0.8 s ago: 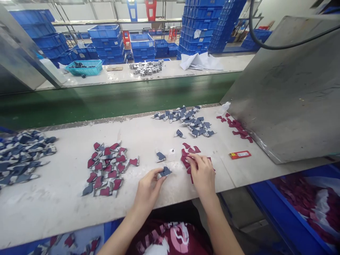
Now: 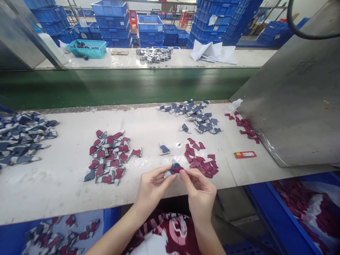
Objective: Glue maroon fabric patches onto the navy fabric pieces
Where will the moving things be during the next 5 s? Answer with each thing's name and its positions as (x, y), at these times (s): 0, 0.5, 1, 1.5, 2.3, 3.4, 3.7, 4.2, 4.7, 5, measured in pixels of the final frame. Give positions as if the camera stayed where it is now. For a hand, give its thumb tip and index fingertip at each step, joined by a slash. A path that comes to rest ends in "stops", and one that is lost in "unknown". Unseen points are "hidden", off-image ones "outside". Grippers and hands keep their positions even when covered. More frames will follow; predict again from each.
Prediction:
translucent glue bottle: (178, 147) (178, 147) (178, 147) (178, 147) (178, 147) (178, 147) (195, 164) (191, 167) (184, 166) (184, 166)
navy and grey piece: (174, 168) (175, 171) (177, 174) (178, 173) (175, 169) (141, 148) (134, 144) stops
maroon fabric patch: (178, 171) (178, 171) (178, 176) (180, 177) (178, 170) (142, 148) (135, 144) stops
navy and grey piece: (164, 149) (164, 149) (164, 149) (164, 149) (164, 149) (164, 149) (164, 149) (162, 154) (163, 158) (162, 159)
left hand: (176, 177)/(173, 167) (178, 176)/(175, 170) (182, 181)/(178, 173) (183, 181)/(178, 174) (176, 174)/(173, 169) (128, 144)/(135, 136) (157, 148)/(164, 146) (157, 156)/(161, 156) (161, 162)/(162, 158) (160, 162)/(162, 158)
right hand: (181, 172)/(181, 173) (180, 175)/(178, 173) (181, 176)/(179, 170) (183, 173)/(179, 170) (175, 172)/(174, 162) (169, 160)/(168, 151) (181, 165)/(194, 157) (182, 165)/(187, 161) (178, 162)/(180, 160) (178, 163)/(180, 161)

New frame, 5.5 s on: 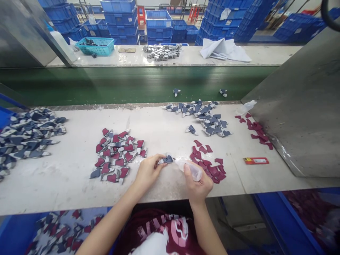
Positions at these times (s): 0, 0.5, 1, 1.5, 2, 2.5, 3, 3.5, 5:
translucent glue bottle: (191, 169) (195, 174) (188, 171) (187, 172) (194, 174) (189, 157) (178, 152) stops
navy and grey piece: (167, 159) (167, 159) (167, 160) (167, 160) (168, 160) (159, 163) (159, 163) (159, 163) (172, 169)
maroon fabric patch: hidden hidden hidden hidden hidden hidden hidden (202, 149) (172, 173)
navy and grey piece: (176, 92) (176, 92) (176, 92) (176, 92) (176, 92) (176, 92) (135, 90) hidden (167, 126)
navy and grey piece: (223, 92) (223, 92) (223, 92) (223, 92) (223, 92) (223, 92) (223, 92) (189, 81) (174, 137)
left hand: (165, 163)/(166, 159) (165, 164)/(167, 160) (166, 164)/(167, 161) (165, 165)/(167, 160) (165, 164)/(167, 160) (156, 143)/(151, 126) (139, 93)/(137, 90) (173, 93)/(172, 88) (171, 176)/(170, 169)
right hand: (186, 165)/(187, 163) (191, 169)/(191, 168) (183, 167)/(184, 165) (183, 168)/(182, 168) (192, 168)/(190, 170) (182, 160)/(191, 152) (196, 156)/(200, 146) (202, 145)/(199, 150) (176, 175)/(175, 175)

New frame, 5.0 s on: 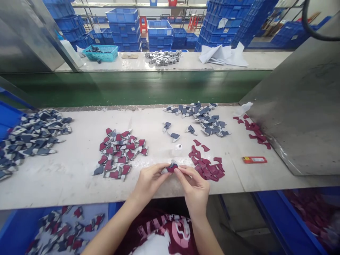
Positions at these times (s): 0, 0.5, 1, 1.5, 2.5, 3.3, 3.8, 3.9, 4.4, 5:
translucent glue bottle: (177, 149) (177, 149) (177, 149) (177, 149) (177, 149) (177, 149) (177, 149) (177, 149) (177, 149) (209, 173)
navy and grey piece: (172, 166) (174, 169) (177, 172) (180, 173) (178, 168) (172, 164) (162, 164) (157, 164) hidden hidden
maroon fabric patch: (172, 169) (177, 170) (179, 174) (183, 177) (181, 170) (173, 165) (163, 165) (158, 165) hidden hidden
navy and grey piece: (174, 136) (174, 136) (174, 136) (174, 136) (174, 136) (174, 136) (174, 136) (174, 136) (174, 136) (181, 147)
left hand: (171, 172)/(170, 167) (176, 174)/(173, 169) (180, 178)/(178, 171) (182, 180)/(180, 174) (178, 173)/(177, 168) (169, 170)/(171, 161) (156, 168)/(162, 161) (151, 167)/(158, 161) (124, 137)/(125, 131) (177, 150)/(178, 148)
right hand: (176, 171)/(175, 172) (179, 173)/(180, 169) (182, 175)/(180, 169) (183, 175)/(181, 172) (180, 170)/(177, 165) (175, 168)/(171, 164) (164, 169)/(162, 164) (160, 167)/(158, 165) (170, 165)/(169, 158) (194, 171)/(206, 161)

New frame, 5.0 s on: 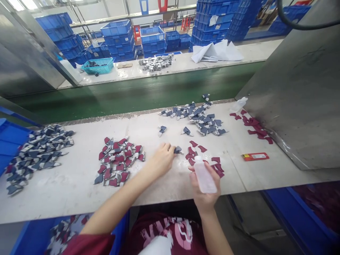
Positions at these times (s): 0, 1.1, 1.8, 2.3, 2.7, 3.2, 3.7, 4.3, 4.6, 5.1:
translucent glue bottle: (204, 175) (184, 170) (188, 172) (182, 171) (180, 170) (186, 172) (197, 168) (177, 152) (173, 154) (171, 151)
navy and grey piece: (177, 150) (164, 164) (164, 164) (164, 164) (164, 164) (164, 165) (155, 163) stops
navy and grey piece: (206, 97) (206, 97) (206, 97) (206, 97) (206, 97) (206, 97) (206, 97) (206, 97) (206, 97) (139, 106)
left hand: (173, 153)/(175, 151) (159, 167)/(163, 163) (158, 167)/(163, 162) (158, 167)/(164, 163) (158, 167)/(164, 163) (158, 168)/(164, 163) (144, 159)/(141, 151) (143, 155)/(139, 157) (140, 140)/(137, 144) (141, 109)/(143, 107)
right hand: (190, 174)/(201, 163) (177, 168)/(178, 164) (183, 168)/(183, 167) (176, 168)/(177, 165) (174, 169)/(175, 165) (180, 169)/(181, 168) (192, 167)/(199, 165) (175, 157)/(185, 149) (172, 159)/(175, 149) (198, 158)/(203, 151)

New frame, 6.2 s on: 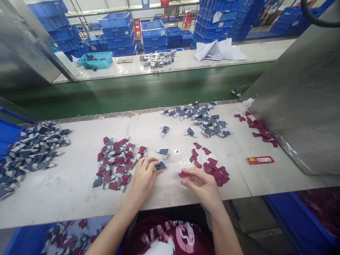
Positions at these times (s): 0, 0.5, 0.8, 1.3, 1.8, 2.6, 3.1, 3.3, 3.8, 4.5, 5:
navy and grey piece: (160, 166) (173, 174) (174, 176) (177, 179) (177, 179) (175, 174) (175, 174) (175, 174) (172, 171) (144, 166) hidden
maroon fabric patch: (183, 174) (173, 178) (174, 179) (179, 183) (181, 181) (177, 176) (176, 177) (176, 177) (173, 172) (145, 166) hidden
left hand: (158, 168)/(160, 165) (172, 181)/(172, 175) (175, 184)/(174, 176) (176, 186)/(178, 181) (179, 185)/(177, 178) (180, 181)/(176, 173) (178, 182)/(175, 175) (178, 181)/(175, 176) (170, 173)/(171, 169) (143, 168)/(142, 162) (114, 128)/(108, 122)
right hand: (182, 177)/(181, 173) (177, 179)/(177, 180) (178, 181)/(178, 180) (181, 183)/(177, 173) (181, 183)/(178, 172) (181, 177)/(177, 171) (178, 176)/(176, 173) (180, 174)/(177, 173) (171, 176)/(172, 165) (168, 175)/(163, 166) (169, 166)/(167, 156)

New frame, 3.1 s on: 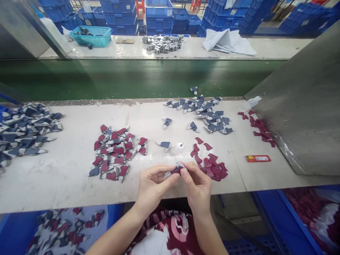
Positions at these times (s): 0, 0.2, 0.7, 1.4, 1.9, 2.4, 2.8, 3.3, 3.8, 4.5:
translucent glue bottle: (180, 147) (180, 147) (180, 147) (180, 147) (180, 147) (189, 158) (194, 163) (195, 172) (193, 170) (199, 175)
navy and grey piece: (177, 168) (177, 168) (174, 164) (144, 159) hidden hidden hidden hidden hidden hidden
maroon fabric patch: (178, 171) (179, 171) (175, 166) (146, 158) hidden hidden hidden hidden hidden hidden
navy and grey piece: (194, 90) (194, 90) (194, 90) (194, 90) (194, 90) (161, 86) (166, 111) (167, 166) stops
left hand: (181, 176)/(178, 169) (181, 175)/(178, 170) (173, 167)/(173, 163) (144, 160)/(143, 154) (113, 116)/(106, 109) (158, 93)/(154, 89) (157, 113)/(157, 114) (164, 169)/(165, 165) stops
right hand: (181, 170)/(178, 167) (182, 169)/(179, 167) (173, 169)/(174, 158) (169, 169)/(165, 159) (169, 160)/(168, 149) (178, 159)/(183, 153) (185, 162)/(188, 154) (188, 168)/(187, 167) (188, 166)/(186, 167) (194, 169)/(193, 170)

